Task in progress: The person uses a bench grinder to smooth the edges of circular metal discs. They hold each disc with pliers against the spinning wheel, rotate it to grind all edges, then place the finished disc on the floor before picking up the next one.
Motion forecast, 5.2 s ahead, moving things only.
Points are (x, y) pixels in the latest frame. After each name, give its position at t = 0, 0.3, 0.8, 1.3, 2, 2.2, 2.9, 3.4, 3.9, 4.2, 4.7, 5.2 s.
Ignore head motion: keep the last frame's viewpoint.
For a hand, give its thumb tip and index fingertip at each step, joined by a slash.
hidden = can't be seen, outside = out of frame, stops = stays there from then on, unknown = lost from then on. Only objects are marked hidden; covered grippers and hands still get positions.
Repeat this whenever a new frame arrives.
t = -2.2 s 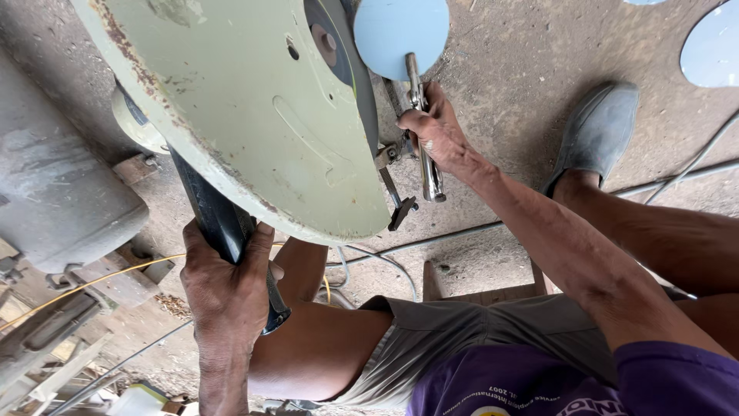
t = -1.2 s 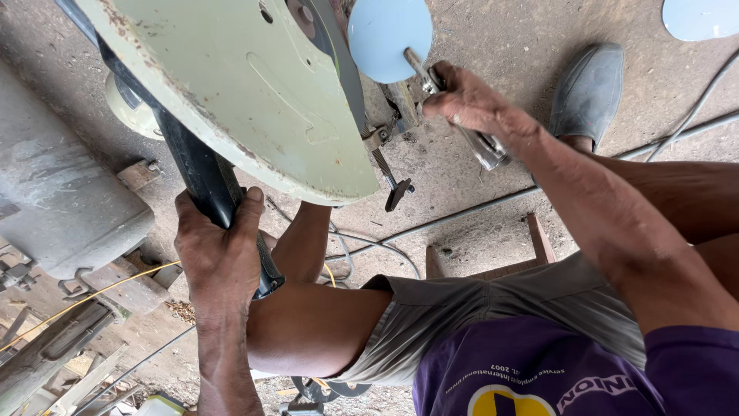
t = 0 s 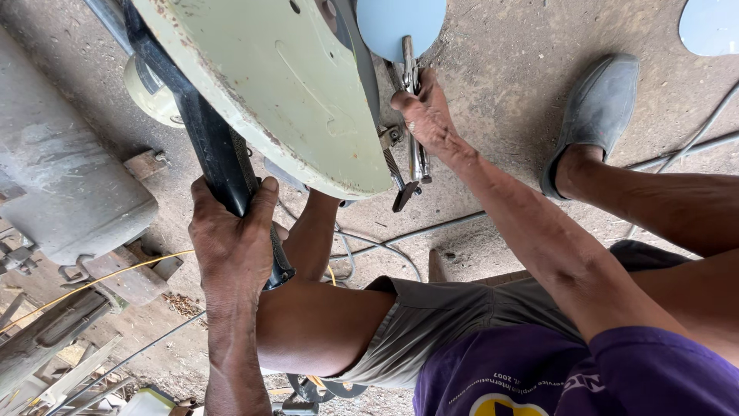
light blue metal disc: (401, 17) (401, 19) (401, 24) (403, 42) (408, 56) (405, 41) (402, 45) (418, 62) (399, 54) (388, 77) (400, 94) (432, 83)
steel locking pliers: (412, 110) (411, 112) (447, 107) (462, 108) (496, 89) (496, 62) (495, 47) (509, 78) (414, 147) (414, 157) (440, 145) (455, 171)
pale green chop saw with black handle: (256, 74) (256, 75) (260, 73) (264, 81) (267, 86) (264, 81) (261, 86) (260, 88) (269, 83) (267, 91) (272, 93) (269, 87)
right hand: (395, 94)/(413, 89) (390, 92)/(408, 92) (431, 104)/(436, 88) (447, 107)/(449, 91) (472, 104)/(472, 85) (472, 86)/(472, 64) (484, 95)/(489, 76) (485, 111)/(493, 92) (386, 150)/(422, 121) (405, 161)/(425, 140) (444, 154)/(452, 137) (436, 168)/(449, 137)

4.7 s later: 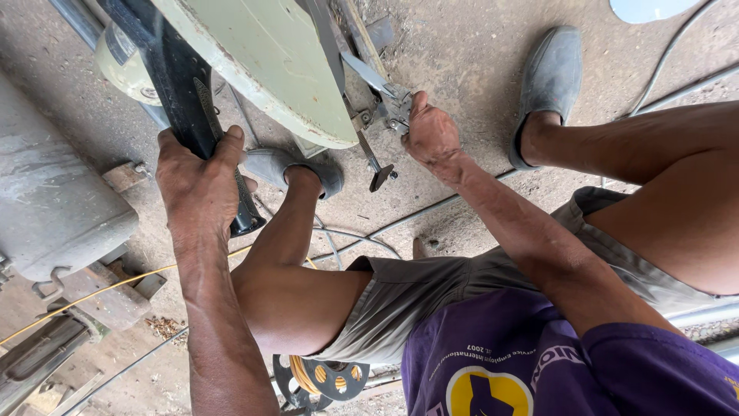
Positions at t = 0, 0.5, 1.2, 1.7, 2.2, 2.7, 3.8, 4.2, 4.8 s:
light blue metal disc: (365, 73) (390, 51) (363, 52) (359, 66) (401, 19) (374, 32) (354, 81) (378, 17) (342, 45)
steel locking pliers: (408, 119) (421, 135) (380, 127) (403, 136) (445, 121) (396, 117) (423, 121) (405, 104) (394, 118)
pale green chop saw with black handle: (233, 44) (228, 34) (234, 29) (232, 31) (222, 30) (234, 24) (233, 30) (229, 33) (225, 44)
right hand: (413, 129)/(417, 110) (402, 132)/(412, 104) (374, 109)/(377, 99) (389, 148)/(390, 97) (429, 131)/(413, 98) (385, 117)/(386, 97) (410, 143)/(405, 130) (380, 112)/(397, 85) (396, 128)/(402, 100)

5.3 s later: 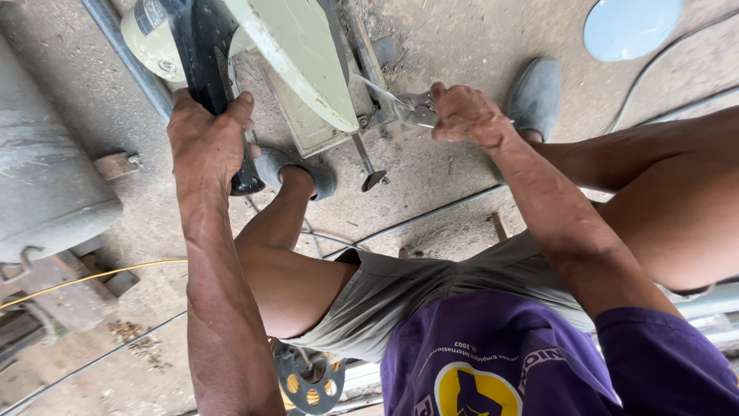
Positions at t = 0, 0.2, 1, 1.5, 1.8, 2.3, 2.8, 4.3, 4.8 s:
light blue metal disc: (378, 89) (411, 35) (394, 104) (386, 167) (439, 70) (456, 86) (397, 45) (380, 71) (395, 37)
steel locking pliers: (435, 116) (471, 108) (454, 171) (455, 188) (462, 189) (482, 214) (429, 145) (417, 145) (419, 118)
pale green chop saw with black handle: (252, 29) (237, 40) (219, 26) (219, 26) (219, 26) (219, 26) (235, 28) (258, 1) (241, 8)
left hand: (248, 95)/(221, 96) (244, 98)/(221, 109) (314, 126)/(307, 89) (318, 184)/(311, 167) (302, 193)/(303, 165) (297, 163)/(295, 148) (243, 116)/(202, 114) (252, 109)/(214, 95) (250, 106)/(211, 95)
right hand: (443, 127)/(442, 101) (442, 121)/(447, 95) (418, 177)/(434, 160) (432, 196)/(436, 156) (454, 187)/(415, 173) (486, 200)/(450, 219) (411, 136)/(407, 133) (397, 138)/(394, 134) (400, 114)/(401, 113)

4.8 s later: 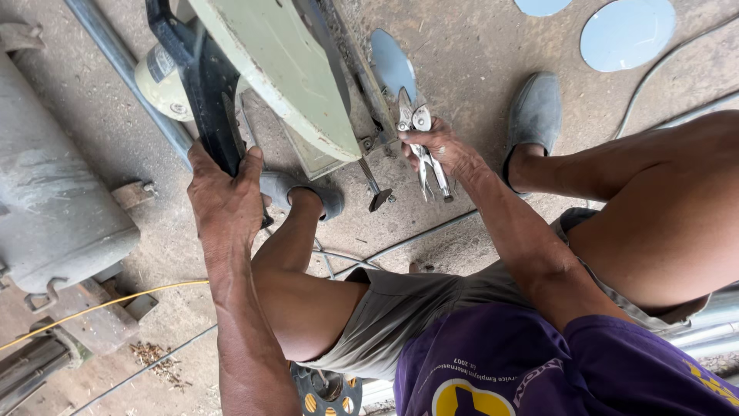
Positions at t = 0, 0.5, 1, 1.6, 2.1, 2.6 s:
light blue metal disc: (393, 66) (361, 71) (363, 86) (368, 115) (355, 80) (371, 69)
steel locking pliers: (420, 141) (381, 143) (396, 150) (429, 159) (384, 149) (383, 138)
pale green chop saw with black handle: (245, 60) (261, 53) (263, 57) (262, 62) (258, 63) (267, 49)
right hand: (401, 139)/(403, 137) (364, 134)/(364, 123) (379, 149)/(374, 132) (407, 166)/(406, 158) (366, 146)/(367, 113) (368, 123)/(373, 100)

